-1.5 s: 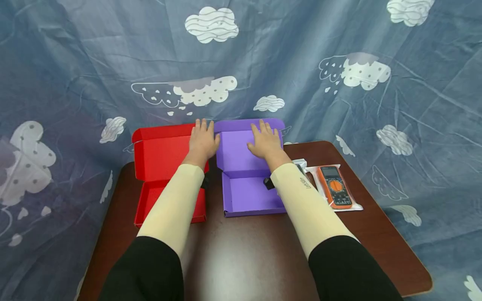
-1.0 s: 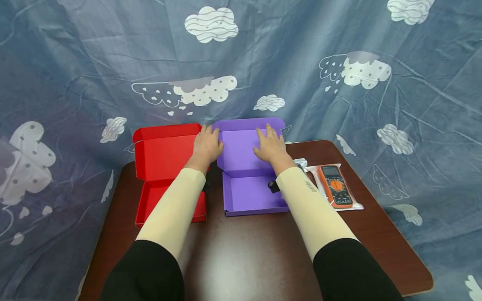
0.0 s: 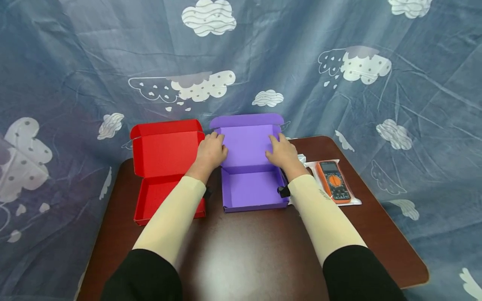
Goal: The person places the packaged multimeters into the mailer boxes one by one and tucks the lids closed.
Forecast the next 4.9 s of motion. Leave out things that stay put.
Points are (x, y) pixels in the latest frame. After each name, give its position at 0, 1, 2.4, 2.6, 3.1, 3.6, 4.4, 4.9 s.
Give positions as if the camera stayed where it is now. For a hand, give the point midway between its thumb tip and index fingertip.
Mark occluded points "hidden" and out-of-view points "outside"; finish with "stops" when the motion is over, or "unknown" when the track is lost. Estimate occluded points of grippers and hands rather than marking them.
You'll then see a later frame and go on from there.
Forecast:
bagged green multimeter: (301, 162) (301, 162) (293, 179) stops
left hand: (232, 141) (234, 162) (232, 176) (231, 178) (231, 182) stops
right hand: (278, 142) (301, 149) (306, 175) stops

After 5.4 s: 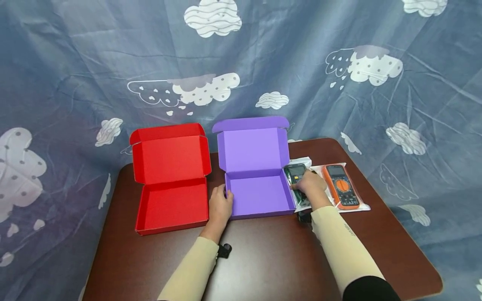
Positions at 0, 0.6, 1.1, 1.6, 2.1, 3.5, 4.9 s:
bagged green multimeter: (300, 183) (300, 184) (302, 181) (305, 182) (311, 185) (313, 193) (296, 190)
right hand: (310, 182) (311, 183) (312, 181) (316, 180) (321, 182) (324, 186) (304, 184)

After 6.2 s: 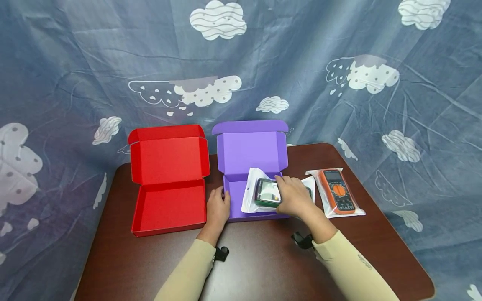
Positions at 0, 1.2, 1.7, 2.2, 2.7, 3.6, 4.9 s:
bagged green multimeter: (279, 194) (267, 194) (265, 193) (261, 194) (257, 194) stops
right hand: (287, 194) (275, 195) (271, 194) (267, 194) (263, 195) stops

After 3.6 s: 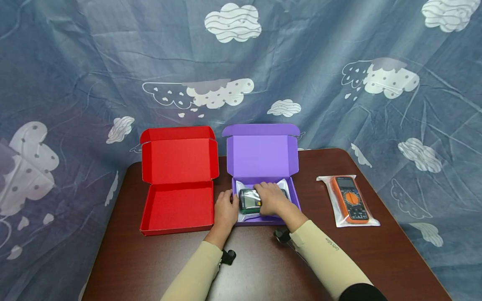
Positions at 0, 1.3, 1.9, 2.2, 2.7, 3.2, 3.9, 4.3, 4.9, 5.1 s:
bagged green multimeter: (263, 201) (267, 202) (270, 204) (271, 205) (275, 207) (279, 211) stops
left hand: (243, 194) (244, 194) (244, 196) (244, 195) (242, 185) (241, 165) (243, 150) (247, 150) (249, 154) (247, 155)
right hand: (269, 202) (272, 203) (273, 201) (274, 202) (273, 196) (292, 174) (305, 158) (300, 158) (303, 161) (305, 162)

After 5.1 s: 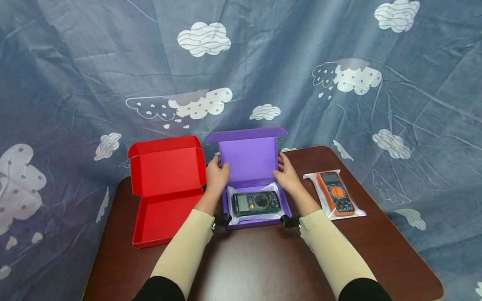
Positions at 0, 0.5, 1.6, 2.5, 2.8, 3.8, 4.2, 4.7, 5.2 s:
purple mailer box: (252, 180) (252, 182) (254, 187) (257, 194) (257, 199) (256, 203) stops
left hand: (231, 159) (229, 164) (227, 175) (225, 186) (227, 190) (231, 200) (231, 201) (231, 204) (231, 206)
right hand: (288, 161) (289, 165) (295, 174) (302, 187) (300, 186) (295, 194) (293, 196) (293, 199) (293, 201)

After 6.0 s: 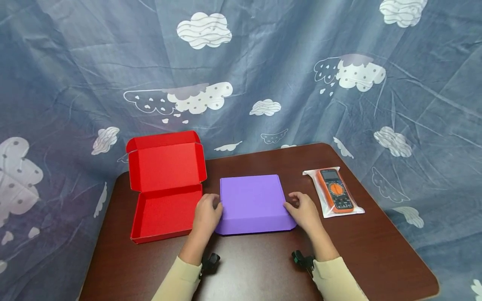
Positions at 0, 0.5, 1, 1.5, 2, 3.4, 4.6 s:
left hand: (228, 203) (228, 222) (234, 224) stops
right hand: (299, 202) (300, 216) (298, 216) (297, 216) (296, 216) (295, 218) (292, 217)

